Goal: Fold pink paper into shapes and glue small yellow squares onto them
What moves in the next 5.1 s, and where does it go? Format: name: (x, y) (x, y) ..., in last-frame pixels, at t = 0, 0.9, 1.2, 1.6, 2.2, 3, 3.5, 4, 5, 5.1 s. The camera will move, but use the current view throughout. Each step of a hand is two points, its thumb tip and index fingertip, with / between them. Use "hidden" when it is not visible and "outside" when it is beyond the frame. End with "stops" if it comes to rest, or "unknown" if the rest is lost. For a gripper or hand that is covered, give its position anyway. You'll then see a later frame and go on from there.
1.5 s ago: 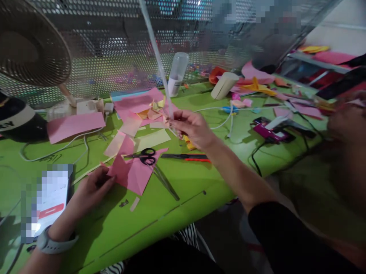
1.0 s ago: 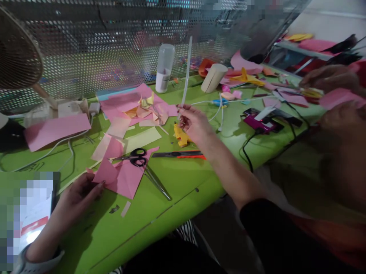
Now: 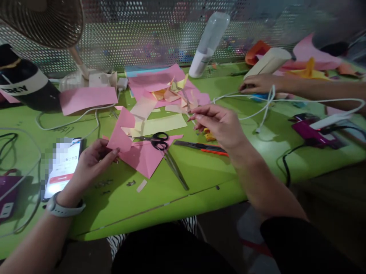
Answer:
notched pink paper piece: (120, 135) (116, 129) (115, 129) (114, 128) (112, 128) (110, 128) (112, 133) (116, 137) stops
metal tweezers: (177, 171) (177, 171) (177, 171) (177, 171) (177, 171) (177, 171) (176, 170) (176, 145) (180, 151) (186, 134)
left hand: (120, 152)/(118, 149) (115, 149)/(112, 143) (114, 148)/(109, 144) (113, 147)/(108, 144) (111, 148)/(106, 145) (110, 147)/(105, 143) (113, 150)/(108, 146) (116, 152)/(112, 149) (118, 152)/(116, 148) (118, 152)/(116, 148)
right hand: (191, 120)/(189, 116) (227, 102)/(223, 98) (228, 103)/(224, 100) (214, 113)/(211, 112) (208, 118)/(205, 118) (208, 120)/(204, 120) (171, 174)/(183, 171) (188, 151)/(186, 150) (165, 163)/(165, 161) (170, 146)/(170, 145)

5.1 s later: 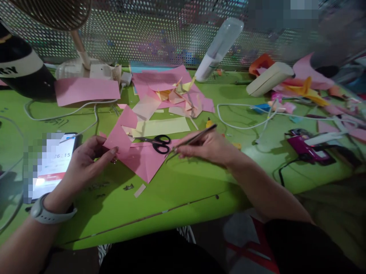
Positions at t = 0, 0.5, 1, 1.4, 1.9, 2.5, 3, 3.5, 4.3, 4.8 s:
notched pink paper piece: (120, 135) (120, 133) (120, 134) (120, 135) (121, 135) (120, 136) (121, 135) (120, 134) (121, 140) (123, 151)
metal tweezers: (193, 139) (192, 112) (185, 110) (185, 110) (186, 110) (186, 110) (182, 119) (181, 121) (174, 122) (141, 130)
tiny yellow paper square: hidden hidden hidden hidden hidden hidden hidden hidden (148, 135) (114, 153)
left hand: (117, 152)/(116, 147) (118, 153)/(116, 148) (118, 152)/(116, 148) (118, 152)/(116, 148) (118, 152)/(116, 147) (118, 152)/(116, 148) (117, 152)/(115, 149) (118, 152)/(116, 149) (118, 154)/(115, 153) (118, 161)/(113, 160)
right hand: (176, 151)/(174, 150) (176, 112)/(179, 115) (172, 108)/(174, 112) (173, 109)/(174, 112) (174, 108)/(175, 112) (172, 107)/(174, 113) (167, 120)/(169, 121) (167, 122)/(167, 123) (164, 115)/(164, 123) (130, 128)/(132, 133)

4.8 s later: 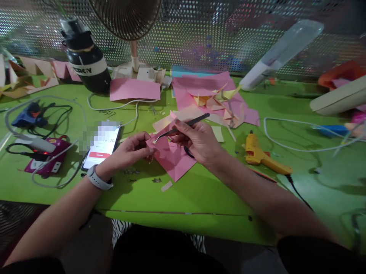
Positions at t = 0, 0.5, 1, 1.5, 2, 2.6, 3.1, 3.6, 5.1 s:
notched pink paper piece: (162, 142) (164, 136) (164, 133) (164, 133) (166, 133) (166, 135) (167, 135) (167, 135) (166, 132)
left hand: (156, 151)/(151, 149) (157, 148)/(154, 146) (157, 148)/(155, 147) (158, 149)/(155, 147) (159, 151)/(156, 148) (160, 152)/(157, 150) (160, 152)/(157, 150) (160, 152)/(157, 150) (153, 141)/(155, 147)
right hand: (174, 122)/(173, 128) (177, 122)/(174, 126) (176, 123)/(174, 128) (176, 125)/(172, 129) (176, 125)/(172, 128) (175, 124)/(173, 129) (176, 124)/(173, 129) (175, 124)/(174, 129) (172, 134)/(175, 142)

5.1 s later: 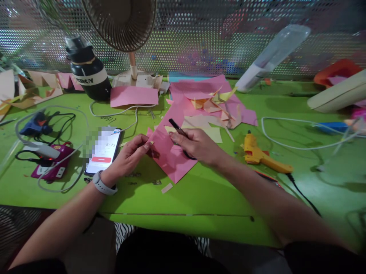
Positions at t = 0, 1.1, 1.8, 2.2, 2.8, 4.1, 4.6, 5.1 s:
notched pink paper piece: (164, 135) (164, 137) (158, 137) (156, 139) (162, 138) (162, 141) (165, 138) (166, 138)
metal tweezers: (180, 131) (180, 133) (222, 117) (231, 129) (213, 181) (206, 196) stops
yellow hot glue gun: (257, 155) (257, 155) (257, 155) (257, 155) (257, 155) (282, 138) (190, 157) (187, 161)
left hand: (152, 144)/(154, 150) (155, 145)/(153, 152) (157, 149)/(151, 149) (155, 144)/(149, 150) (161, 151)/(153, 149) (160, 153)/(156, 154) (162, 156)/(161, 156) (163, 156)/(160, 159)
right hand: (169, 137)/(174, 144) (163, 143)/(171, 148) (215, 94)/(200, 117) (213, 126)/(202, 139) (205, 188)/(214, 191) (262, 151)/(262, 146) (179, 170)/(176, 164) (177, 173)/(174, 163)

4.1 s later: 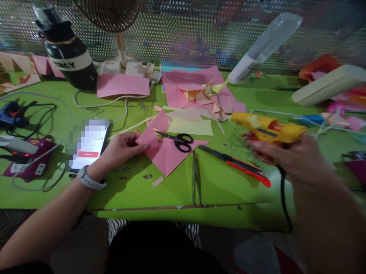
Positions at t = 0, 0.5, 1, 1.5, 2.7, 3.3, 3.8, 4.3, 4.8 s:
notched pink paper piece: (152, 135) (155, 131) (156, 131) (155, 131) (155, 131) (155, 132) (153, 127) (152, 130) (151, 126)
yellow hot glue gun: (269, 129) (179, 150) (176, 154) (176, 155) (175, 157) (178, 156) (241, 134) (244, 141) (244, 141)
left hand: (150, 147)/(146, 148) (151, 150)/(151, 150) (153, 150)/(150, 153) (153, 150)/(150, 153) (153, 149)/(150, 154) (153, 151)/(153, 152) (151, 146)/(149, 148) stops
right hand: (249, 143)/(250, 138) (169, 164)/(167, 158) (166, 167)/(165, 157) (167, 168)/(166, 159) (168, 167)/(177, 169) (169, 167)/(177, 166) (229, 140)/(241, 138) (168, 186)/(166, 178) (188, 141)/(189, 138)

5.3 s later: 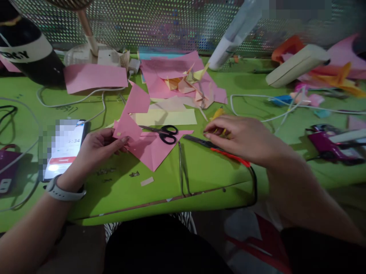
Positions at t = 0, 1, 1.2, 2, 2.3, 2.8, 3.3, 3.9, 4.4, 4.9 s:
metal tweezers: (184, 170) (184, 170) (184, 170) (184, 170) (184, 170) (176, 170) (177, 131) (174, 124) (205, 105) (201, 100)
black-handled scissors: (162, 132) (167, 126) (182, 111) (189, 124) (174, 132) (170, 130) stops
wide pale yellow paper strip: (171, 117) (171, 117) (169, 107) stops
left hand: (132, 139)/(131, 141) (129, 140)/(129, 140) (129, 138)/(127, 140) (127, 138)/(126, 140) (126, 137)/(124, 138) (128, 137)/(124, 141) (129, 136)/(126, 139) (128, 139)/(126, 143) stops
right hand: (206, 137)/(204, 138) (174, 135)/(178, 133) (187, 123)/(190, 118) (191, 131)/(193, 125) (184, 133)/(182, 130) (172, 168)/(178, 169) (174, 136)/(176, 137) (170, 141)/(165, 127) (190, 103)/(189, 110) (188, 93)/(185, 101)

